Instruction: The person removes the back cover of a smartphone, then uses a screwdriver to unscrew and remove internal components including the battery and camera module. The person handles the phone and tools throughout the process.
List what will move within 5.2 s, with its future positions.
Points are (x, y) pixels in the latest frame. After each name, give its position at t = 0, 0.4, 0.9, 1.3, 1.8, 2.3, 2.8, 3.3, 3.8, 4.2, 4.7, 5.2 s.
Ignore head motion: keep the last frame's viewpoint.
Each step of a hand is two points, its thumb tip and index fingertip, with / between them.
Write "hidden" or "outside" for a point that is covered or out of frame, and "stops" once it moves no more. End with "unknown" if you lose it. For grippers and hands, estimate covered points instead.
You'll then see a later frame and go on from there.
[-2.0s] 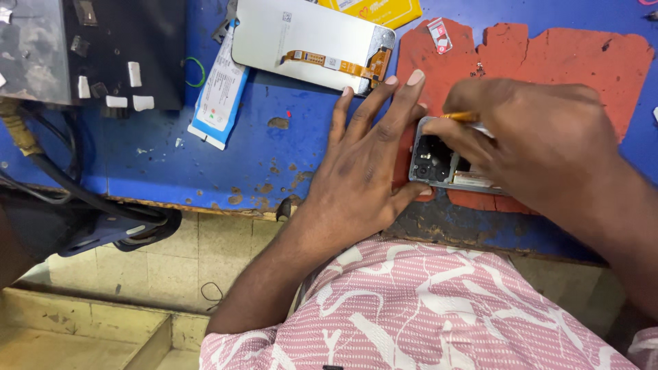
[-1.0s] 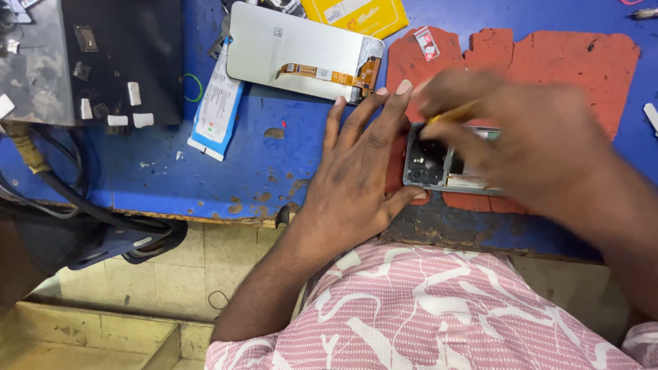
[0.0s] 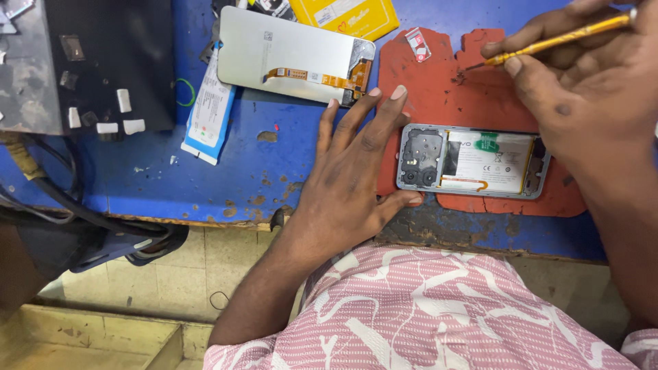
gold precision screwdriver: (555, 41) (513, 108) (488, 140) (486, 142) (473, 159) (445, 155) (419, 151) (488, 103) (566, 49) (557, 53) (523, 129) (475, 175)
right hand: (524, 58)/(568, 21) (484, 115)/(521, 92) (465, 147)/(506, 121) (460, 148)/(498, 123) (443, 160)/(465, 155) (424, 199)/(422, 164) (427, 179)/(420, 157) (417, 177)/(417, 165) (540, 71)/(581, 43) (535, 74)/(578, 45) (490, 137)/(520, 114) (449, 182)/(483, 157)

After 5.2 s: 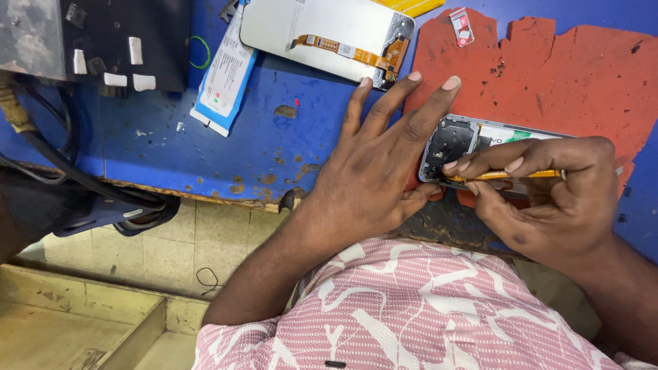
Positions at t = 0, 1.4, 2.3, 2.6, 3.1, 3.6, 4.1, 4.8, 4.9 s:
gold precision screwdriver: (509, 175) (507, 174) (449, 176) (435, 186) (502, 145) (587, 95) (597, 69) (544, 175) (532, 176)
right hand: (478, 180)/(523, 157) (475, 181)/(517, 160) (444, 208)/(453, 181) (439, 215)/(449, 191) (449, 230)/(451, 216) (533, 111)/(550, 89) (568, 81)/(634, 65) (515, 179)/(575, 157) (506, 187)/(566, 160)

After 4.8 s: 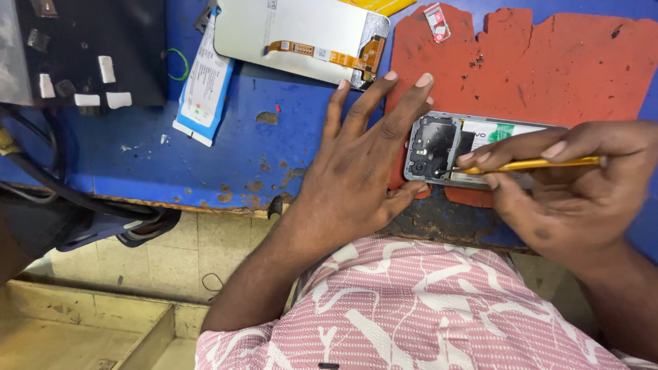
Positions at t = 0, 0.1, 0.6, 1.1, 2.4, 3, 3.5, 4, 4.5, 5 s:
gold precision screwdriver: (527, 164) (517, 167) (504, 168) (503, 174) hidden hidden (548, 50) (546, 111) (507, 143) (477, 164)
left hand: (424, 196)/(424, 93) (425, 195)/(422, 91) (425, 198)/(427, 101) (426, 198)/(427, 106) (415, 198)/(422, 98) (420, 187)/(418, 87) (424, 195)/(417, 88) (421, 169)/(416, 112) (411, 162)/(403, 152) (409, 159)/(405, 150)
right hand: (500, 171)/(557, 145) (493, 178)/(548, 148) (479, 177)/(528, 150) (476, 179)/(524, 154) (452, 216)/(436, 189) (437, 213)/(429, 184) (521, 61)/(579, 36) (502, 121)/(516, 99) (475, 152)/(514, 120) (447, 172)/(497, 148)

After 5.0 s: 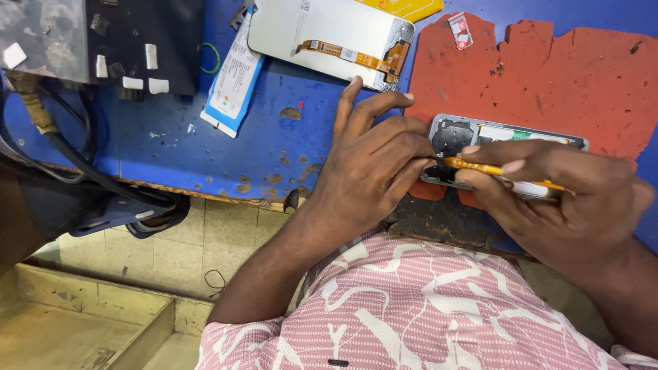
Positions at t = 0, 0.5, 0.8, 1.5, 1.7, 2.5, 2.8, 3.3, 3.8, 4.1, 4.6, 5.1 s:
gold precision screwdriver: (501, 172) (514, 170) (511, 171) (514, 177) (496, 182) (474, 174) (466, 171) (460, 170) (590, 106) (578, 84) (575, 119) (511, 157)
left hand: (429, 164)/(427, 154) (431, 164)/(425, 153) (431, 165)/(427, 155) (437, 198)/(444, 129) (428, 193)/(447, 118) (416, 188)/(446, 120) (436, 194)/(445, 106) (438, 196)/(447, 105) (437, 196)/(452, 106) (436, 195)/(452, 106) (435, 197)/(448, 107) (434, 198)/(443, 106)
right hand: (469, 178)/(523, 157) (484, 173)/(520, 153) (479, 175)/(513, 156) (488, 181)/(527, 164) (474, 190)/(524, 186) (463, 210)/(470, 195) (454, 192)/(465, 174) (458, 190)/(478, 166) (533, 122)/(569, 96) (551, 92)/(613, 71) (534, 127)/(600, 104) (486, 168)/(532, 141)

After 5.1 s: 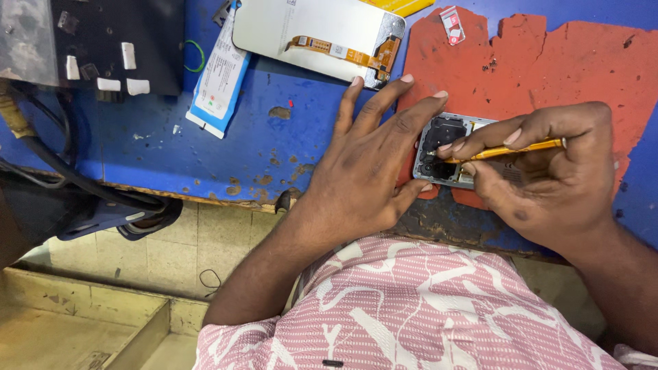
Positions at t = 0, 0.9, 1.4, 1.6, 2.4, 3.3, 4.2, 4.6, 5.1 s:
gold precision screwdriver: (504, 150) (494, 160) (486, 173) (482, 174) (442, 170) hidden (588, 50) (612, 69) (625, 99)
left hand: (429, 194)/(435, 100) (432, 193)/(436, 100) (430, 189)/(439, 101) (429, 191)/(436, 100) (426, 187)/(435, 100) (423, 185)/(429, 93) (463, 21)/(485, 9) (479, 34)/(479, 24) (498, 126)/(504, 96)
right hand: (479, 162)/(525, 133) (470, 167)/(500, 149) (464, 179)/(495, 169) (463, 185)/(494, 174) (454, 205)/(465, 177) (444, 199)/(447, 177) (560, 68)/(625, 39) (567, 82)/(603, 67) (588, 109)/outside

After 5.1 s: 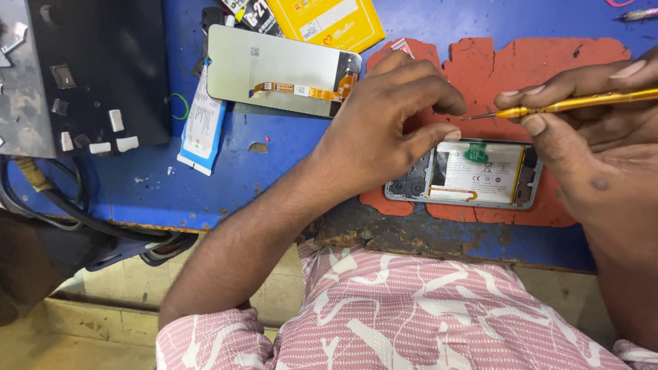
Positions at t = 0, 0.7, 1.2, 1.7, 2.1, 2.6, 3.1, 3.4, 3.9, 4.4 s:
gold precision screwdriver: (571, 104) (554, 130) (606, 133) (595, 154) (581, 153) (567, 152) (575, 140) (558, 145) (550, 147) (561, 140)
left hand: (458, 138)/(456, 111) (456, 127)/(445, 121) (447, 145)/(471, 97) (444, 167)/(471, 144) (447, 171)/(472, 145) (419, 92)/(428, 79) (428, 85)/(430, 84) (426, 98)/(428, 88) (508, 88)/(494, 83) (482, 167)/(494, 158)
right hand: (542, 115)/(594, 83) (511, 134)/(572, 103) (568, 140)/(588, 110) (567, 149)/(605, 138) (546, 154)/(568, 149) (536, 151)/(557, 140) (535, 138)/(572, 122) (535, 144)/(555, 131) (527, 147)/(548, 130) (542, 154)/(562, 139)

